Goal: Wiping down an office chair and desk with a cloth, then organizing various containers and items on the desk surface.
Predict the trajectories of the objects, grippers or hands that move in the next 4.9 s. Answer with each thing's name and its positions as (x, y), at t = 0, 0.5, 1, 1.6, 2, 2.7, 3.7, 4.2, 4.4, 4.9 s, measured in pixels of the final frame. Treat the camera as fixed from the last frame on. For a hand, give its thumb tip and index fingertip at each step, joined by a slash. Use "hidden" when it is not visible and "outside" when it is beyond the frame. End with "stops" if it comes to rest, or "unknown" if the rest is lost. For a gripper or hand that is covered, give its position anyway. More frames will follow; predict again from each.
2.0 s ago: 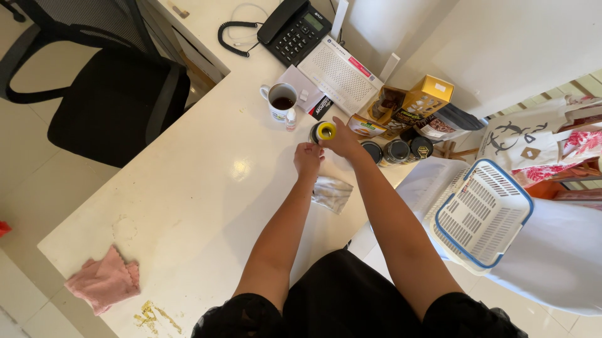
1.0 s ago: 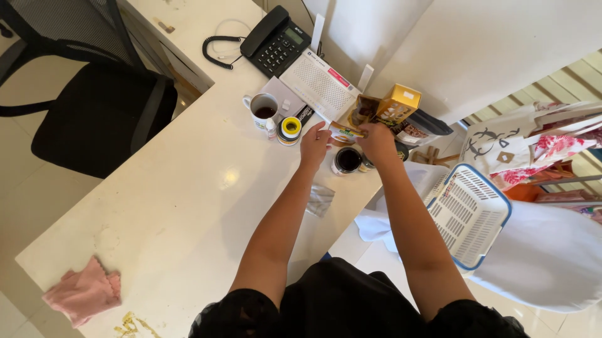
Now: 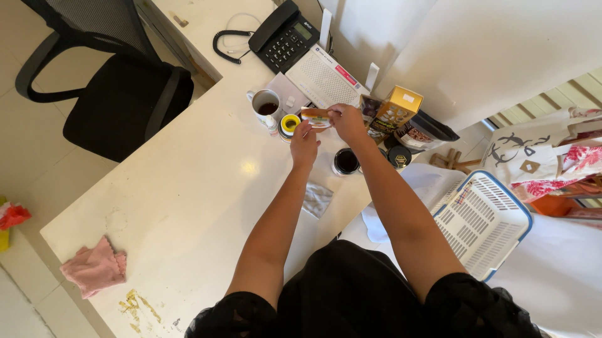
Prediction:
wide jar with black lid: (345, 162) (345, 162) (347, 167) (316, 152) (306, 141) stops
white checked cloth: (317, 199) (317, 199) (317, 199) (317, 199) (317, 199) (317, 178) (337, 143) (335, 176) (317, 192) (298, 204)
left hand: (313, 131)/(306, 121) (336, 164)/(332, 158) (334, 175)/(332, 169) (305, 167)/(303, 157) (294, 156)/(291, 145) (324, 194)/(329, 175) (348, 160)/(353, 137) (344, 203)/(350, 180) (331, 221)/(327, 197) (311, 229)/(304, 208)
right hand: (330, 114)/(327, 113) (357, 153)/(358, 146) (353, 181)/(361, 168) (328, 172)/(331, 153) (320, 162)/(320, 142) (341, 186)/(338, 175) (362, 174)/(356, 163) (355, 219)/(349, 207) (339, 236)/(334, 224) (328, 234)/(321, 226)

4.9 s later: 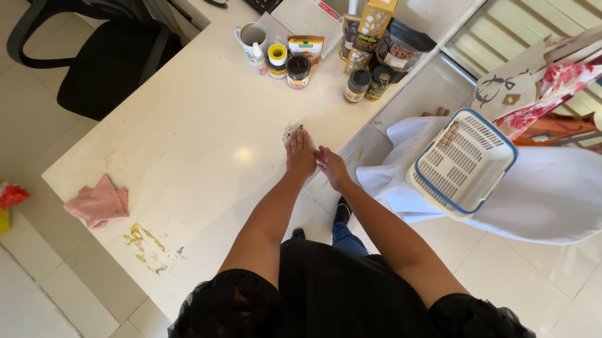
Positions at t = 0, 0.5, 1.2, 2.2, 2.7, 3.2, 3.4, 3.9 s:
slim jar with dark grey lid: (357, 85) (357, 85) (363, 89) (323, 64) (330, 65) stops
jar with black and gold lid: (379, 82) (379, 82) (379, 82) (379, 82) (379, 82) (385, 83) (371, 86) (350, 85)
white checked cloth: (297, 139) (315, 109) (327, 137) (327, 137) (329, 123) (345, 106) (326, 119) (324, 132)
left hand: (311, 149)/(304, 132) (335, 114)/(326, 98) (350, 108)/(338, 95) (316, 89)/(309, 75) (348, 129)/(340, 110) (363, 116)/(360, 97) (348, 125)/(340, 108) (348, 134)/(337, 119)
right hand: (328, 146)/(321, 145) (363, 120)/(358, 116) (364, 110)/(372, 98) (323, 81)/(332, 70) (368, 102)/(371, 96) (371, 99)/(394, 85) (362, 103)/(380, 87) (341, 99)/(357, 82)

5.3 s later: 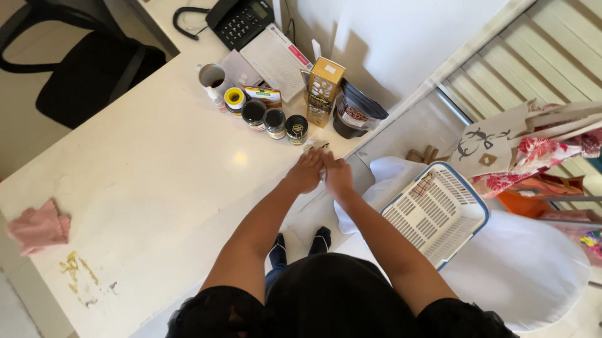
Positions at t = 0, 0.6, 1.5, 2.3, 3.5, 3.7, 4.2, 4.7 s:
white checked cloth: (317, 155) (283, 175) stops
tall yellow box: (324, 90) (324, 90) (297, 81) (285, 78) (278, 79) (278, 79) (278, 79) (272, 93)
left hand: (322, 174)/(323, 156) (296, 143)/(299, 141) (282, 94)/(288, 85) (271, 98)/(273, 87) (301, 105)/(305, 100) (294, 113)/(296, 109) (293, 124)/(298, 121) (281, 118)/(283, 114)
right hand: (328, 167)/(322, 153) (327, 136)/(330, 120) (308, 114)/(313, 92) (302, 114)/(305, 94) (321, 99)/(326, 87) (319, 91)/(326, 76) (315, 89)/(313, 89) (309, 88)/(306, 89)

